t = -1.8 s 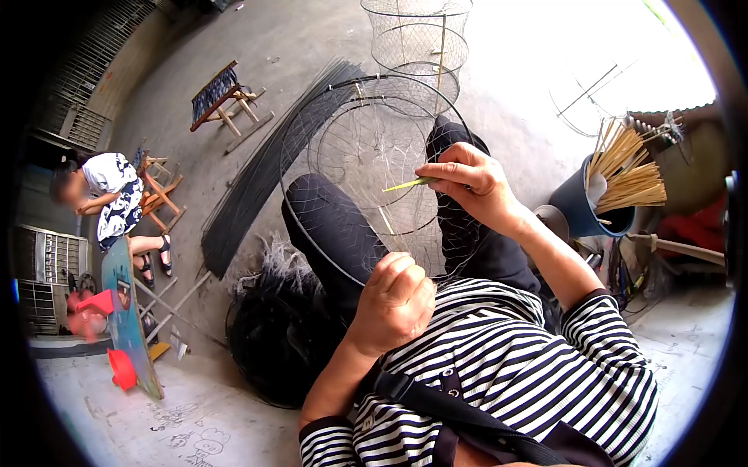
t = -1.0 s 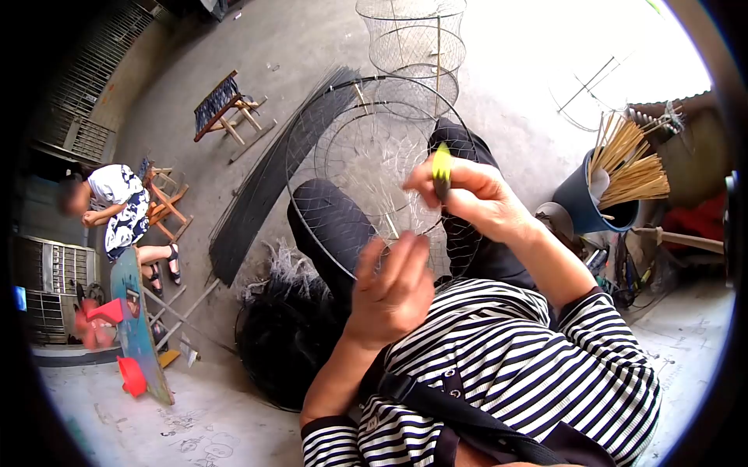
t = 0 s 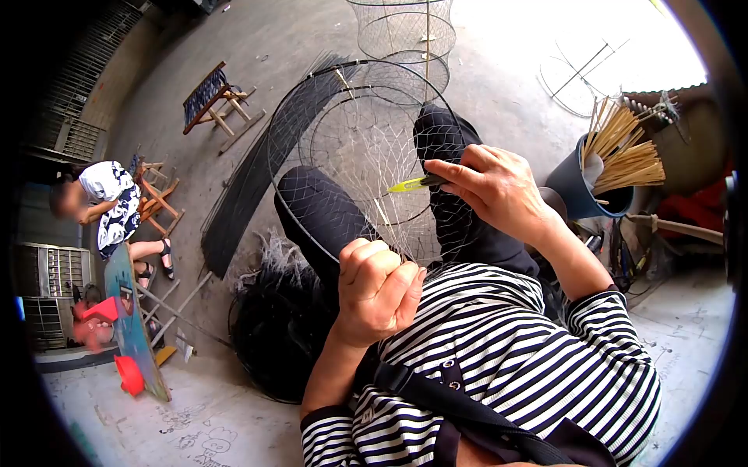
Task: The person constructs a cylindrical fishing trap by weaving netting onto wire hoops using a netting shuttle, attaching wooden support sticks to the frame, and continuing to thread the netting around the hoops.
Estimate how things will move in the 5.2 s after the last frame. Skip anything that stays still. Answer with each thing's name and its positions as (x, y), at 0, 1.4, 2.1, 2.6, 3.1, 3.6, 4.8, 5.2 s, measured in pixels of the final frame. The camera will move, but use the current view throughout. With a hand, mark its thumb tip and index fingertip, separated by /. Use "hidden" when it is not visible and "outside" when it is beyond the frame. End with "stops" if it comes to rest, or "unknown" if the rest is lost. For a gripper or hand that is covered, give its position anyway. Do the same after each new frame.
yellow netting shuttle: (423, 182) (428, 196) (424, 206) (422, 196) (433, 142) (466, 150) (425, 200) (483, 120)
left hand: (422, 270)/(416, 269) (427, 270)/(421, 265) (428, 268)/(426, 264) (433, 267)/(429, 264) (423, 254)/(421, 251) (415, 253)/(409, 252) (415, 262)/(414, 252) (417, 263)/(417, 256)
right hand: (447, 190)/(431, 164) (449, 210)/(438, 180) (443, 227)/(437, 192) (444, 208)/(440, 187) (413, 168)/(413, 151) (472, 172)/(436, 131) (450, 215)/(430, 176) (454, 154)/(449, 149)

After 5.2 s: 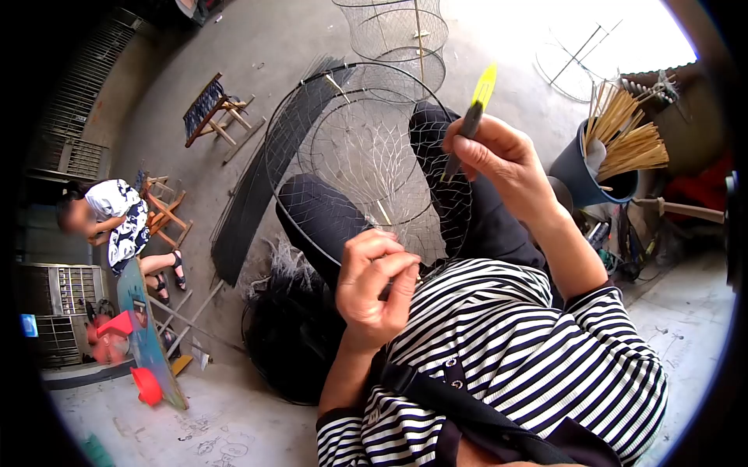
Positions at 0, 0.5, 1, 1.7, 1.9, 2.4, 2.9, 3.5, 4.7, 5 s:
yellow netting shuttle: (472, 117) (560, 159) (510, 188) (440, 206) (505, 218) (437, 216) (498, 211) (500, 197) (530, 295) (720, 222)
cylindrical wire hoop net trap: (367, 163) (370, 167) (377, 179) (372, 171) (370, 170) (365, 170) (368, 177) (369, 175) (365, 179) (354, 157)
left hand: (415, 265)/(414, 259) (411, 263)/(408, 260) (394, 261)/(399, 252) (411, 257)/(414, 250) (395, 256)/(393, 252) (365, 256)/(372, 248) (384, 261)/(386, 255) (394, 265)/(395, 259) (427, 240)/(388, 195) (460, 263)/(472, 235)
right hand: (444, 153)/(440, 149) (540, 208)/(499, 181) (506, 209)/(494, 179) (428, 242)/(416, 235) (494, 238)/(471, 244) (450, 229)/(449, 206) (488, 230)/(454, 201) (483, 258)/(442, 197) (559, 320)/(473, 244) (571, 238)/(557, 210)

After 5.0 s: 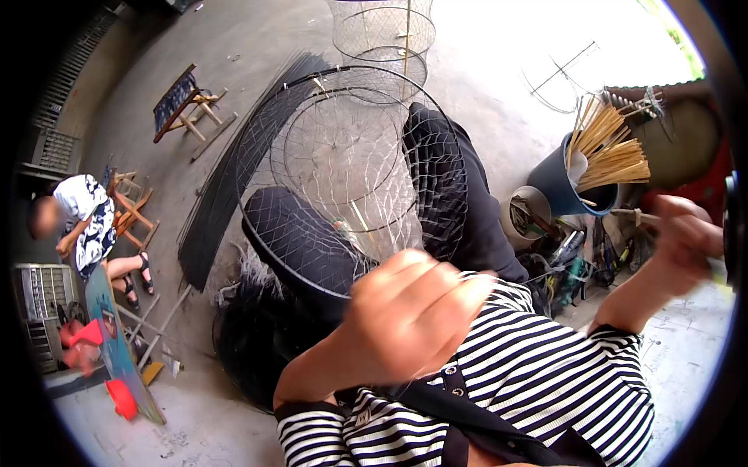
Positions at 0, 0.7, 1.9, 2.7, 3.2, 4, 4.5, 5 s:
yellow netting shuttle: (715, 266) hidden (455, 103) (380, 188) (498, 145) (411, 118) (459, 120) (450, 71)
cylindrical wire hoop net trap: (351, 177) (357, 152) (300, 133) (353, 99) (380, 163) (386, 182) (392, 159) (369, 128)
left hand: (468, 300)/(485, 275) (370, 337)/(380, 327) (239, 213)/(220, 203) (261, 178)/(247, 166) (280, 148)/(274, 138) (264, 147)/(273, 153) (313, 218)/(313, 231) (266, 133)/(269, 128)
right hand: (573, 268)/(561, 240) (679, 302)/(646, 308) (435, 108)/(427, 92) (394, 174)/(395, 167) (500, 119)/(470, 96) (436, 104)/(431, 99) (455, 142)/(445, 130) (438, 77)/(441, 91)

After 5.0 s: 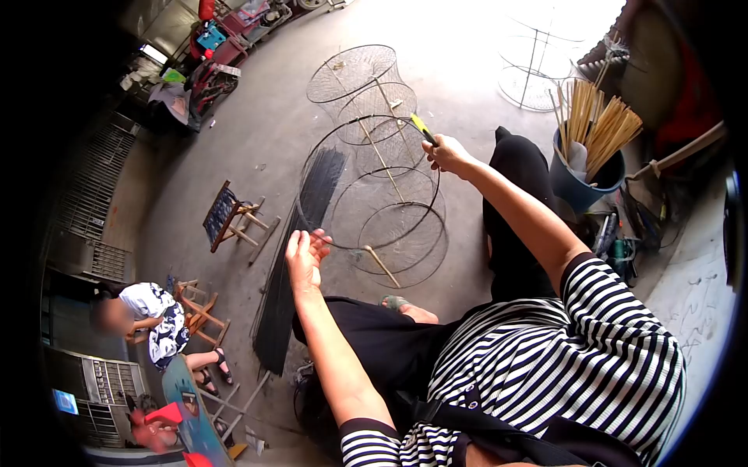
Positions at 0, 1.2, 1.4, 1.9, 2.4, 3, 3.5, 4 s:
yellow netting shuttle: (425, 132) (444, 217) (411, 204) (385, 197) (383, 206) (376, 221) (360, 228) (332, 241)
cylindrical wire hoop net trap: (380, 204) (378, 220) (368, 218) (360, 213) (355, 215) (356, 219) (362, 217) (368, 213)
left hand: (303, 230)/(305, 225) (380, 257)/(387, 246) (352, 246)/(364, 232) (362, 239)/(365, 238) (363, 242)/(366, 240) (363, 245)/(364, 240) (374, 243)/(374, 237) (354, 247)/(361, 232)
right hand: (418, 142)/(427, 151) (448, 214)/(439, 201) (420, 210)/(414, 191) (412, 195)/(391, 185) (412, 204)/(392, 191) (393, 220)/(383, 211) (384, 234)/(367, 216) (357, 249)/(344, 232)

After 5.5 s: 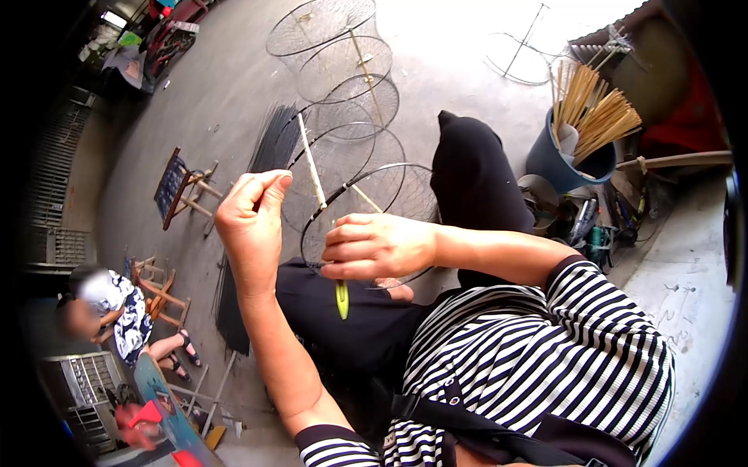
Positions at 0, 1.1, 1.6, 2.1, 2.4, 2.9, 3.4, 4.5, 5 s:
yellow netting shuttle: (341, 290) (331, 234) (326, 203) (320, 128) (333, 214) (454, 106) (572, 20) (427, 106) (344, 275)
cylindrical wire hoop net trap: (356, 196) (350, 192) (342, 198) (336, 200) (335, 210) (343, 206) (347, 207) (384, 225) (346, 261)
left hand: (287, 178)/(282, 176) (323, 222)/(341, 228) (310, 216)/(320, 225) (316, 209)/(328, 219) (301, 214)/(312, 225) (306, 203)/(305, 203) (367, 233)/(355, 220) (453, 341)/(457, 321) (398, 365)/(392, 357)
right hand: (357, 279)/(332, 268) (358, 254)/(332, 229) (341, 205)/(328, 192) (315, 152)/(296, 153) (350, 220)/(327, 193) (621, 27)/(590, 11) (556, 20)/(532, 14) (429, 112)/(428, 102) (344, 325)/(323, 315)

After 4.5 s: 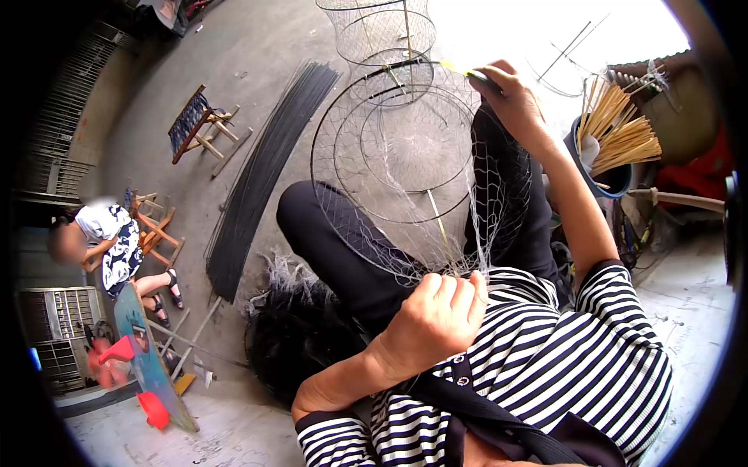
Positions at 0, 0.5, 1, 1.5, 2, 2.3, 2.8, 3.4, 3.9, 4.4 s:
yellow netting shuttle: (472, 75) (378, 194) (355, 138) (357, 137) (365, 150) (414, 172) (496, 67) (416, 74) (655, 168) (545, 196)
cylindrical wire hoop net trap: (415, 169) (378, 186) (383, 186) (390, 166) (402, 167) (394, 167) (429, 147) (436, 161) (392, 162) (385, 170)
left hand: (464, 296)/(472, 276) (404, 313)/(400, 302) (335, 231)/(312, 213) (286, 205)/(309, 200) (309, 214)/(320, 203) (222, 290)/(215, 268) (337, 200)/(329, 155) (374, 148)/(385, 141) (481, 246)/(481, 237) (413, 290)/(410, 287)
right hand: (473, 81)/(473, 72) (365, 248)/(344, 235) (321, 198)/(331, 203) (318, 185)/(329, 191) (333, 180)/(344, 184) (409, 171)/(365, 166) (465, 137)/(447, 132) (387, 132)/(387, 123) (666, 228)/(627, 290) (556, 207)/(538, 210)

